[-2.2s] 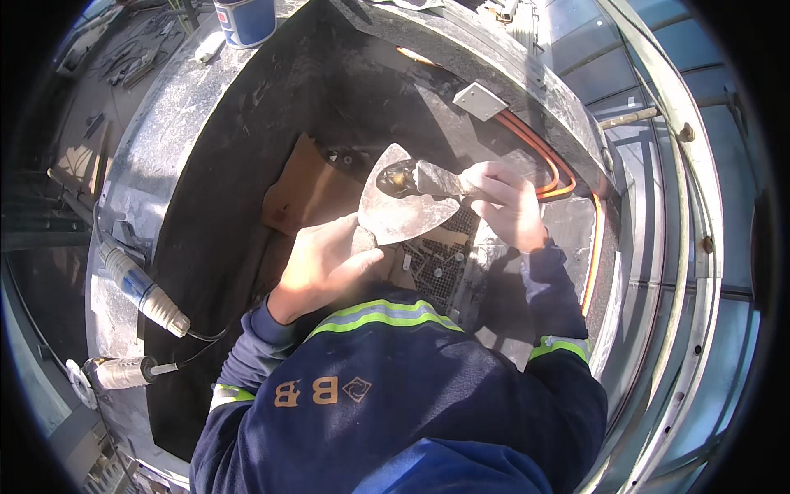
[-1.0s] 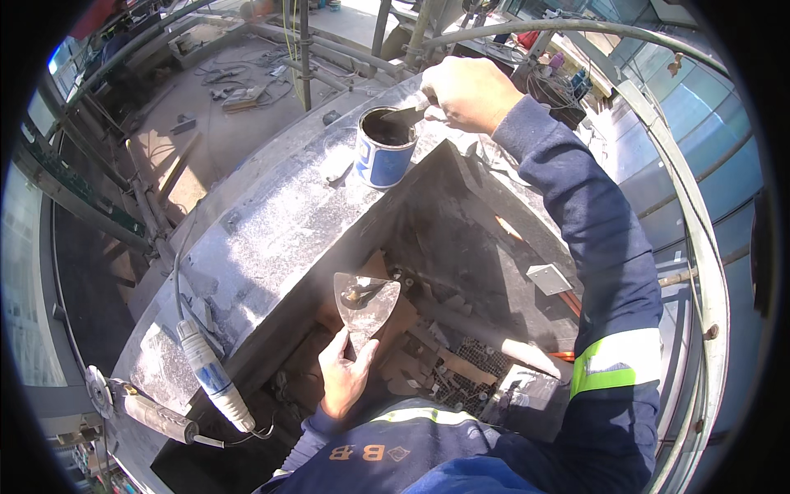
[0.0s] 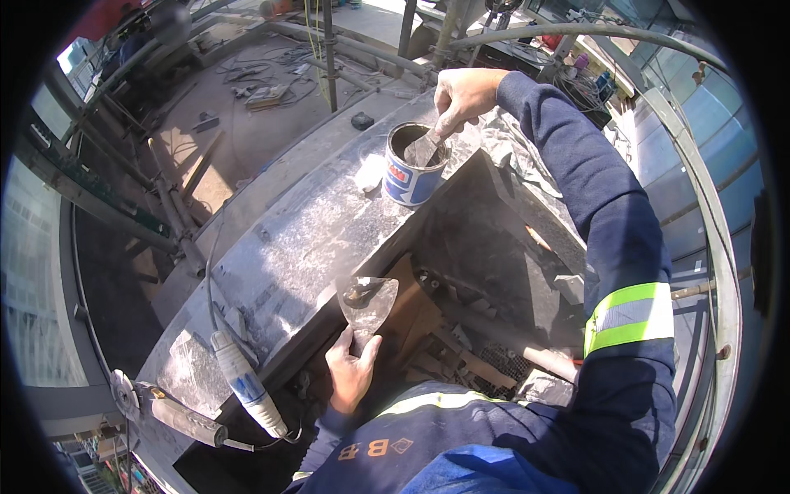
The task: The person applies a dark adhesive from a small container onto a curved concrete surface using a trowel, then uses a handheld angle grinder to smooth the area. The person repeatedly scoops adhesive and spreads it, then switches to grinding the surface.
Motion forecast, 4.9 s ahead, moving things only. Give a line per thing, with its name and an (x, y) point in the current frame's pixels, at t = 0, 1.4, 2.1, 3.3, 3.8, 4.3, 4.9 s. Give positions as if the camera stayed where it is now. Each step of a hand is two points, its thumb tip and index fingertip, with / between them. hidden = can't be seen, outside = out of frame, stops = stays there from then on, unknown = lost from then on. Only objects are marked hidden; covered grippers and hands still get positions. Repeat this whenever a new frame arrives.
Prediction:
wide putty knife with adhesive: (365, 312) (598, 437) (577, 483) outside outside outside outside
narrow wooden-handled putty knife: (433, 140) (621, 437) outside outside outside outside outside
left hand: (377, 338)/(365, 328) (576, 455)/(582, 438) (568, 481)/(573, 477) outside outside outside outside
right hand: (441, 134)/(453, 129) (614, 449)/(626, 433) outside outside outside outside outside

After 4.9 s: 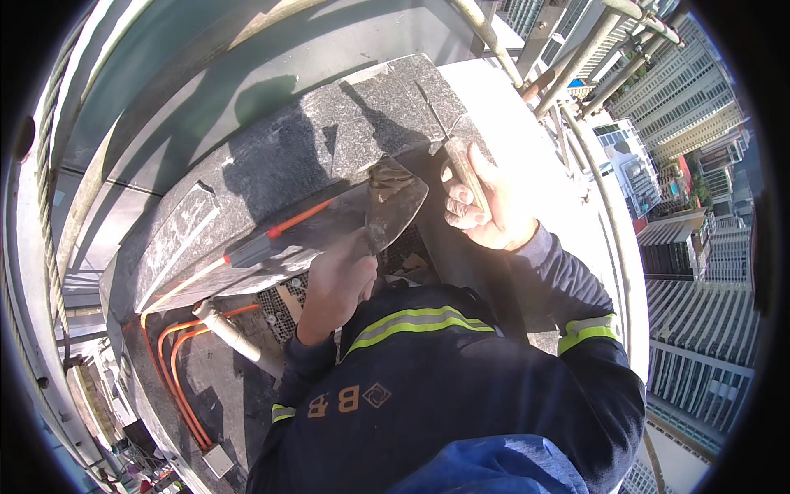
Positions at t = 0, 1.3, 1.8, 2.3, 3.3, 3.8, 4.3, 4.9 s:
wide putty knife with adhesive: (389, 212) (372, 184) (340, 209) (356, 210) (259, 175) (199, 214) (195, 219) (195, 219)
narrow wooden-handled putty knife: (453, 148) (432, 221) (444, 90) (437, 86) (363, 116) (302, 159) (279, 170) (279, 170)
small granite slab piece: (413, 99) (413, 99) (413, 99) (413, 99) (413, 99) (413, 99) (413, 99) (431, 87)
left hand: (371, 255)/(375, 231) (358, 234)/(368, 212) (335, 253)/(335, 228) (350, 254)/(347, 229) (259, 209)/(236, 197) (200, 244)/(188, 234) (189, 252)/(162, 239) (237, 231)/(223, 220)
right hand: (478, 142)/(451, 173) (442, 244)/(447, 246) (448, 127)/(462, 94) (436, 115)/(457, 90) (390, 134)/(392, 123) (314, 161)/(308, 145) (334, 131)/(341, 98) (426, 79)/(448, 77)

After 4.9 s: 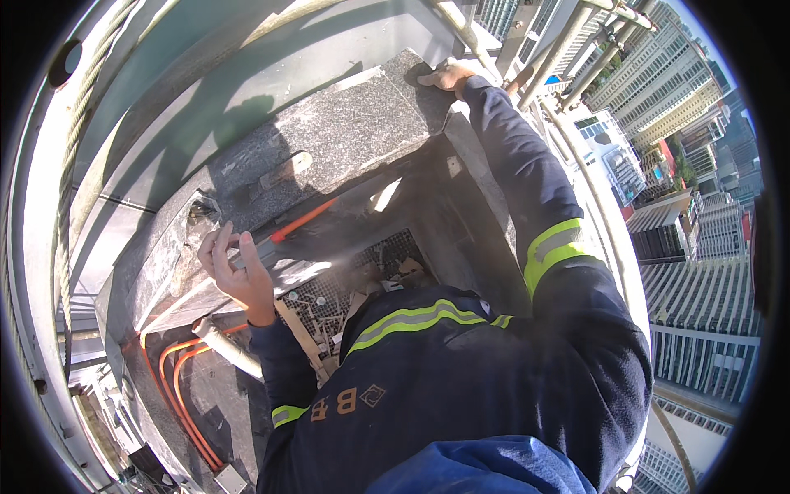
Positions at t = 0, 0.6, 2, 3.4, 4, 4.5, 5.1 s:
small granite slab piece: (420, 89) (492, 119) (604, 379) (595, 400) stops
angle grinder: hidden hidden outside (514, 362) (422, 204) (399, 197) (504, 163)
left hand: (242, 234)/(227, 224) (401, 207)/(399, 181) (599, 361)/(611, 363) (509, 323)/(528, 337) (393, 155)/(434, 165) (356, 144)/(392, 148) (527, 210)/(527, 206)
right hand: (415, 81)/(435, 79) (508, 105)/(492, 90) outside (485, 423)/(509, 353) (414, 282)/(452, 203) (413, 276)/(436, 198) (489, 240)/(539, 180)

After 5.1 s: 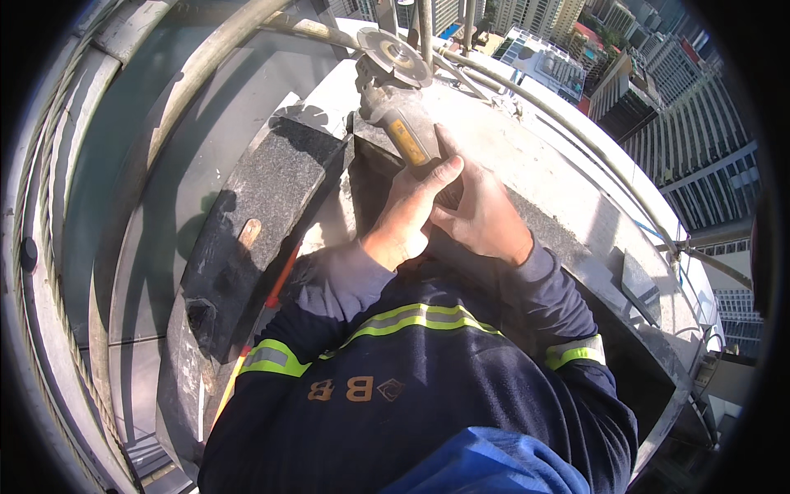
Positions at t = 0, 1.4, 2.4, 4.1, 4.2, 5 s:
angle grinder: (407, 130) (304, 142) (314, 145) (315, 159) stops
left hand: (451, 156)/(456, 153) (296, 131)/(311, 132) (298, 148)/(315, 143) (311, 179)/(323, 161) (311, 180)/(322, 161) (304, 165)/(321, 161)
right hand: (436, 204)/(445, 124) (286, 168)/(293, 148) (292, 173)/(305, 154) (296, 191)/(310, 164) (297, 191)/(313, 162) (299, 186)/(315, 159)

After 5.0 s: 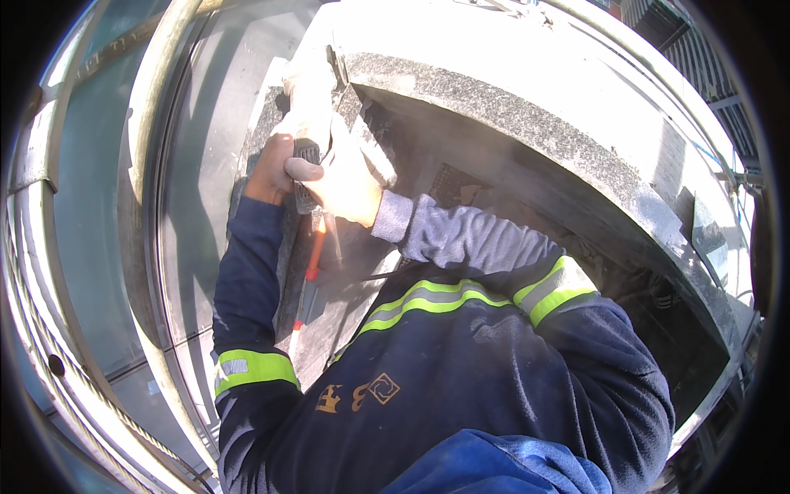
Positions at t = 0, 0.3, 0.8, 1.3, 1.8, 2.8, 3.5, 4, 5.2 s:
angle grinder: (311, 117) (310, 117) (308, 119) (307, 118) (305, 119) (307, 115) (310, 114) (307, 116) (295, 114)
left hand: (304, 128)/(324, 118) (303, 129)/(322, 123) (298, 127)/(318, 126) (300, 130)/(320, 125) (290, 138)/(302, 135) (282, 130)/(305, 120) (296, 124)/(315, 128) (290, 134)/(303, 134) (280, 127)/(307, 127)
right hand: (297, 158)/(311, 121) (300, 162)/(309, 126) (291, 169)/(308, 122) (290, 169)/(310, 126) (285, 170)/(294, 167) (290, 165)/(299, 168) (297, 168)/(306, 170) (292, 169)/(302, 177) (294, 182)/(307, 115)

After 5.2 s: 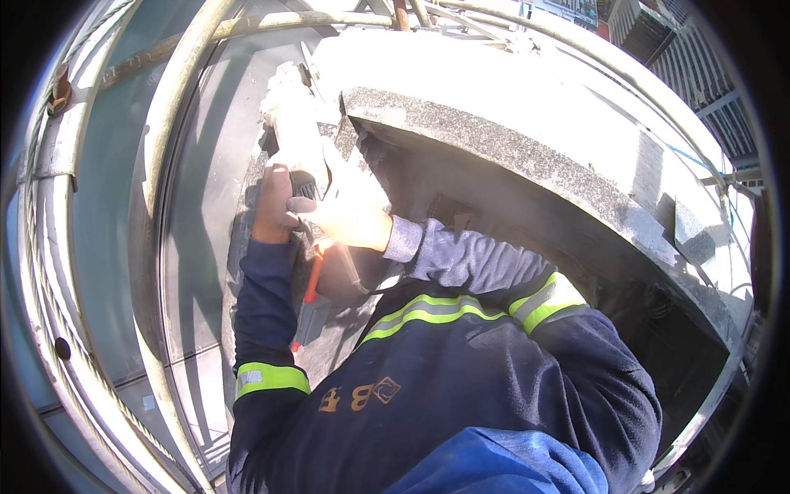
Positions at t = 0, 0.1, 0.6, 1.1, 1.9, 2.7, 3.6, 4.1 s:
small granite slab piece: (694, 235) (694, 235) (694, 235) (694, 235) (694, 235) (684, 221) (673, 305) (652, 331)
angle grinder: (299, 142) (303, 140) (401, 53) (566, 65) (653, 231) (665, 417) (671, 401) (659, 402)
left hand: (284, 154)/(309, 155) (293, 152)/(321, 151) (331, 133)/(325, 126) (331, 124)/(325, 119) (655, 235)/(651, 228) (682, 258)/(688, 206) (695, 288)/(689, 299) (677, 310)/(676, 319)
right hand: (297, 204)/(309, 143) (302, 211)/(302, 142) (408, 126)/(411, 73) (564, 127)/(551, 76) (610, 309)/(650, 230) (637, 419)/(660, 410) (651, 412)/(671, 391) (643, 418)/(661, 387)

